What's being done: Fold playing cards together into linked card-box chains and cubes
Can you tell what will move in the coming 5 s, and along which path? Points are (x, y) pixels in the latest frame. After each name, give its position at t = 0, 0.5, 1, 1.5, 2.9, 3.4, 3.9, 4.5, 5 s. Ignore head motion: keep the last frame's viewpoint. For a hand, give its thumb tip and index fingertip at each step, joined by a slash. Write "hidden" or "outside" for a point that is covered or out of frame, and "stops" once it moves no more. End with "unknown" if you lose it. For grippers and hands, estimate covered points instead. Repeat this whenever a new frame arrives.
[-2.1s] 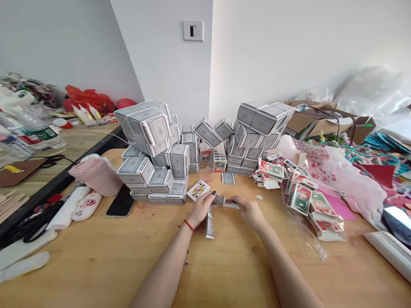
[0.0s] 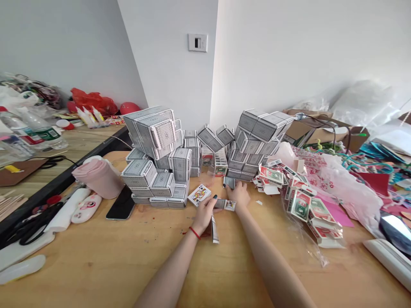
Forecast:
chain of linked folded playing cards: (218, 205) (217, 204) (211, 218) (212, 219) (218, 203) stops
folded grey-backed playing card: (229, 182) (238, 187) (233, 198) (232, 198) (237, 199) (240, 199) (240, 200) (240, 200) (235, 201)
left hand: (218, 199)/(222, 200) (215, 197)/(217, 203) (203, 195)/(209, 195) (204, 195)/(210, 195) (216, 198)/(220, 199) stops
right hand: (228, 185)/(236, 182) (240, 192)/(240, 196) (236, 200)/(239, 204) (235, 200)/(237, 204) (239, 197)/(239, 199) (236, 197)/(240, 200) (235, 196)/(240, 200) (233, 198)/(238, 199) (233, 199)/(233, 199)

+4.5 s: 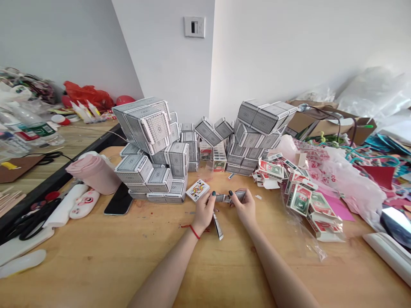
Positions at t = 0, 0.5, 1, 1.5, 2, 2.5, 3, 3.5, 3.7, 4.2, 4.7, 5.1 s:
chain of linked folded playing cards: (218, 200) (218, 200) (217, 200) (214, 200) (215, 199) (214, 198) (215, 205) (214, 205) (213, 205) (215, 205) (212, 208) (212, 210)
folded grey-backed playing card: (238, 196) (233, 197) (230, 198) (228, 199) (229, 200) (230, 196) (228, 198) (227, 199) (227, 200) (229, 199) (228, 208) (230, 210)
left hand: (215, 195)/(220, 196) (214, 194)/(218, 196) (213, 193)/(217, 197) (210, 191)/(213, 197) (211, 191)/(215, 197) (213, 193)/(218, 193) (216, 198)/(223, 198) (214, 196)/(221, 196) (214, 196)/(220, 197) (216, 198)/(219, 201) (211, 197)/(214, 203) (213, 198)/(218, 204)
right hand: (231, 193)/(237, 194) (231, 194)/(232, 194) (227, 199)/(230, 197) (224, 202)/(228, 199) (224, 203)/(228, 199) (229, 199)/(233, 190) (225, 202)/(226, 202) (224, 204)/(225, 202) (225, 205)/(225, 201) (227, 206)/(228, 199) (221, 192)/(219, 192) (204, 187)/(212, 188)

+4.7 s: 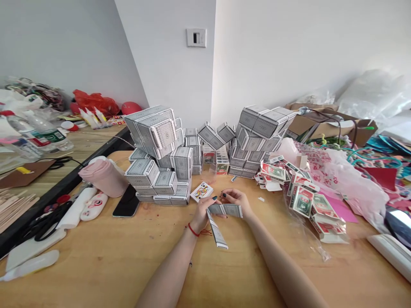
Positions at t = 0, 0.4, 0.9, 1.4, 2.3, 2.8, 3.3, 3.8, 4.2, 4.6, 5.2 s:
chain of linked folded playing cards: (216, 210) (216, 212) (217, 212) (218, 211) (203, 211) (205, 211) (207, 212) (207, 212) (207, 213) (208, 213) (212, 214)
folded grey-backed playing card: (232, 210) (234, 211) (234, 210) (232, 207) (216, 205) (218, 207) (219, 210) (220, 209) (220, 210) (221, 210) (224, 205)
queen playing card: (202, 192) (202, 192) (208, 189) (232, 186) (233, 202) (235, 205) (235, 209) (234, 209) (234, 210) (233, 209) (235, 199)
left hand: (216, 199)/(218, 205) (218, 200)/(222, 206) (218, 201)/(223, 205) (217, 201)/(221, 204) (202, 204)/(206, 205) (204, 203)/(208, 204) (206, 204)/(210, 206) (208, 204)/(212, 205) (207, 204)/(211, 205) (209, 204)/(213, 205) (212, 208)/(217, 208)
right hand: (224, 194)/(223, 194) (208, 190)/(215, 190) (216, 188)/(221, 191) (236, 192)/(234, 189) (238, 205)/(239, 205) (241, 207)/(244, 211) (243, 209)/(246, 214) (240, 210)/(242, 215) (240, 209)/(243, 215) (235, 211)/(237, 217) (237, 203)/(237, 208)

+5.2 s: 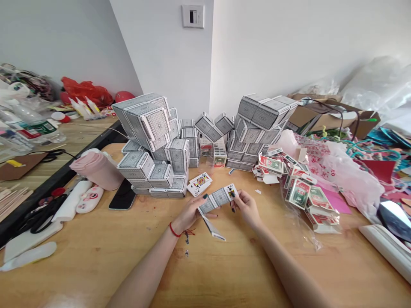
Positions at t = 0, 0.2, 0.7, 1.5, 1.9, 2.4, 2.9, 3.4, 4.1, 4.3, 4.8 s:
chain of linked folded playing cards: (208, 206) (214, 210) (218, 220) (224, 205) (226, 202) (223, 208) (225, 224) (223, 225) (229, 222) (221, 214) (221, 207)
folded grey-backed playing card: (220, 198) (221, 197) (220, 202) (217, 195) (218, 196) (221, 196) (223, 197) (221, 197) (227, 193) (229, 188) (228, 184)
queen playing card: (231, 192) (229, 189) (220, 188) (217, 186) (218, 189) hidden hidden hidden hidden hidden hidden
left hand: (208, 201)/(213, 200) (215, 207)/(218, 203) (215, 196)/(217, 191) (214, 192)/(214, 190) (214, 191)/(215, 190) (214, 190)/(219, 191) (217, 192)/(225, 190) (218, 188)/(219, 195) (210, 188)/(212, 181) (210, 189)/(207, 178) (207, 187)/(206, 180)
right hand: (233, 196)/(233, 201) (229, 196)/(227, 198) (223, 195)/(221, 192) (223, 192)/(222, 190) (225, 190)/(223, 195) (228, 184)/(218, 190) (226, 187)/(224, 192) (222, 187)/(222, 194) (234, 183)/(234, 194) (235, 183)/(235, 186) (235, 183)/(235, 183)

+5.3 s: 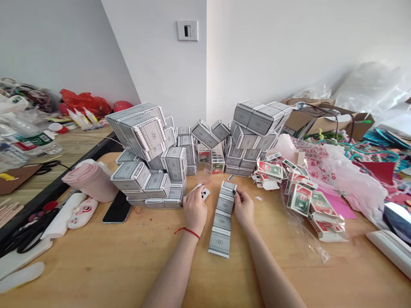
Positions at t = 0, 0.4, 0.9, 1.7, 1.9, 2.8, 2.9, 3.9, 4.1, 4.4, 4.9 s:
chain of linked folded playing cards: (223, 217) (220, 218) (222, 210) (230, 214) (229, 205) (220, 207) (219, 210) (210, 191) (211, 192) (206, 191) (210, 188)
red and yellow face card: (199, 187) (218, 197) (233, 189) (227, 190) (236, 189) (222, 202) (220, 204) (240, 191) (238, 192) (237, 193) (235, 197)
left hand: (199, 197)/(205, 187) (219, 204)/(227, 205) (209, 211)/(226, 205) (230, 221)/(236, 210) (233, 221)/(235, 215) (215, 208)/(210, 189) (216, 205)/(217, 192) (208, 201)/(203, 185) (208, 202)/(204, 185) (205, 199)/(201, 184) (202, 196)/(200, 182)
right hand: (235, 192)/(233, 191) (233, 193)/(227, 189) (240, 192)/(238, 187) (234, 192)/(232, 189) (241, 192)/(239, 187) (229, 201)/(228, 198) (227, 201)/(224, 200) (244, 191)/(247, 187) (242, 192)/(245, 187) (241, 194)/(242, 189) (240, 197)/(239, 191)

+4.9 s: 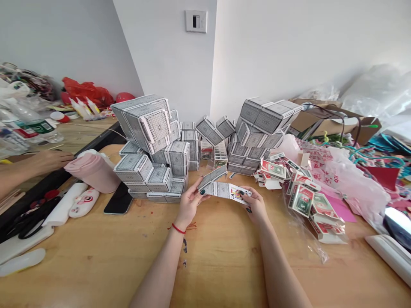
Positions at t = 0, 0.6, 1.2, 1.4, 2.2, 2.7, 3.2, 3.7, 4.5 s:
chain of linked folded playing cards: (212, 184) (213, 185) (215, 187) (217, 189) (216, 188) (217, 188) (218, 188) (219, 192) (223, 193)
left hand: (204, 192)/(202, 177) (204, 193)/(202, 178) (204, 194)/(205, 180) (205, 195)/(206, 182) (204, 195)/(205, 182) (205, 195)/(206, 183) (205, 196)/(207, 182) (207, 197)/(209, 183) (210, 199)/(211, 185)

